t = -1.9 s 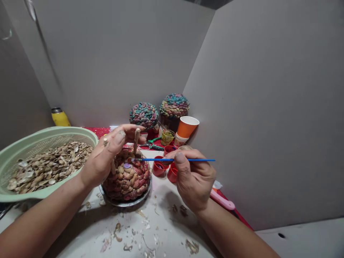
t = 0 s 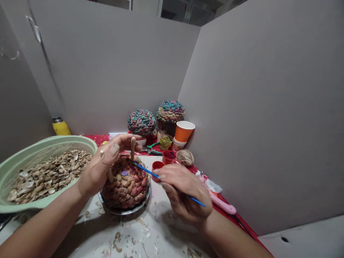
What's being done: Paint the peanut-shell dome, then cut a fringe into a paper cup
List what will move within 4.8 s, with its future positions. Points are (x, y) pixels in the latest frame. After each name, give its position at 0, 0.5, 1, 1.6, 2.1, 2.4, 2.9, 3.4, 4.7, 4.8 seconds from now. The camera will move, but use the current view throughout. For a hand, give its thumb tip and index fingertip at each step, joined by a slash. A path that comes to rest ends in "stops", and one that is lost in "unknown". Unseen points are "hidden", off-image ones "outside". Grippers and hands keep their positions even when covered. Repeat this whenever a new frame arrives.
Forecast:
blue paintbrush: (168, 184) (165, 186) (160, 201) (168, 210) (171, 204) (176, 207) (171, 204) (171, 203) (174, 191) (174, 186)
left hand: (113, 145)/(138, 140) (108, 140)/(140, 139) (105, 140)/(139, 139) (104, 142)/(139, 140) (103, 141)/(138, 141) (102, 141)/(138, 140) (101, 141)/(137, 141) (101, 141)/(138, 141) (106, 142)/(139, 142) (106, 142)/(140, 142)
right hand: (165, 184)/(155, 183) (161, 188)/(153, 189) (161, 201)/(150, 203) (162, 206)/(153, 210) (170, 201)/(161, 208) (170, 201)/(160, 207) (169, 203)/(160, 208) (169, 200)/(160, 206) (171, 183)/(168, 195) (170, 182)/(168, 192)

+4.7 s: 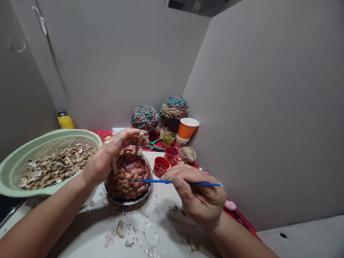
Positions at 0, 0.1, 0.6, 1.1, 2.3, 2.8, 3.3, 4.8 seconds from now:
painted peanut-shell dome with two stick legs: (128, 174) (128, 174) (129, 174) (129, 175) (132, 174) (132, 174) (132, 175) (134, 159)
blue paintbrush: (177, 183) (177, 178) (185, 172) (182, 172) (184, 160) (182, 161) (172, 176) (195, 153)
left hand: (113, 133)/(145, 135) (113, 133)/(145, 135) (116, 133)/(145, 136) (117, 135)/(146, 136) (116, 134)/(147, 136) (115, 134)/(147, 136) (117, 134)/(148, 137) (147, 214)/(156, 189)
right hand: (175, 175)/(172, 186) (173, 174)/(171, 183) (178, 171)/(175, 179) (178, 169)/(177, 176) (183, 150)/(179, 161) (181, 152)/(178, 162) (170, 168)/(170, 179) (196, 148)/(192, 155)

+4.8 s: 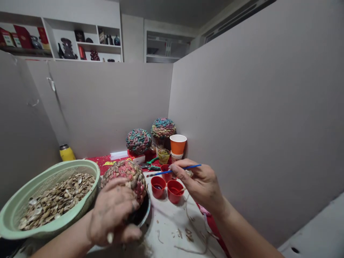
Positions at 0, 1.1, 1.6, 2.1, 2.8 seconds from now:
painted peanut-shell dome with two stick legs: (125, 182) (124, 196) (122, 199) (119, 200) (117, 200)
blue paintbrush: (174, 171) (185, 231) (184, 232) (161, 219) (158, 198)
left hand: (139, 236)/(143, 208) outside outside outside outside/(156, 238)
right hand: (173, 166)/(172, 172) (180, 231)/(170, 235) (178, 229)/(169, 233) (158, 220)/(152, 225) (154, 195)/(155, 203)

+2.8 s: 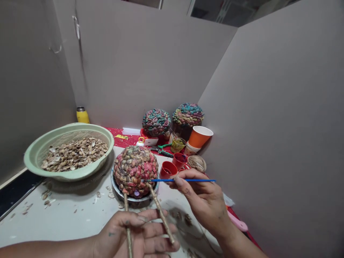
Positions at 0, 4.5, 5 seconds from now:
blue paintbrush: (178, 181) (201, 178) (201, 178)
right hand: (175, 177)/(173, 184) (213, 190)/(209, 176) (182, 181)/(186, 159)

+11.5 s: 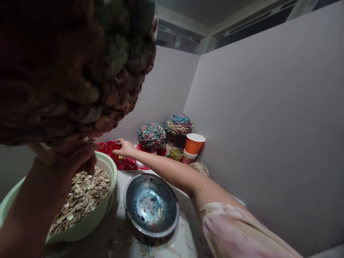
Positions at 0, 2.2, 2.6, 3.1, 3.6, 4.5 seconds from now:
painted peanut-shell dome with two stick legs: (73, 68) hidden (127, 123) (133, 143) (136, 164) (139, 175)
paint-stained metal bowl: (152, 206) (152, 206) (152, 206) (152, 204) (144, 196) (140, 187)
right hand: (113, 149)/(115, 143) (199, 147)/(201, 141) (187, 154)/(184, 146) (164, 190)/(165, 195) (157, 189)/(159, 192) (157, 186)/(159, 188)

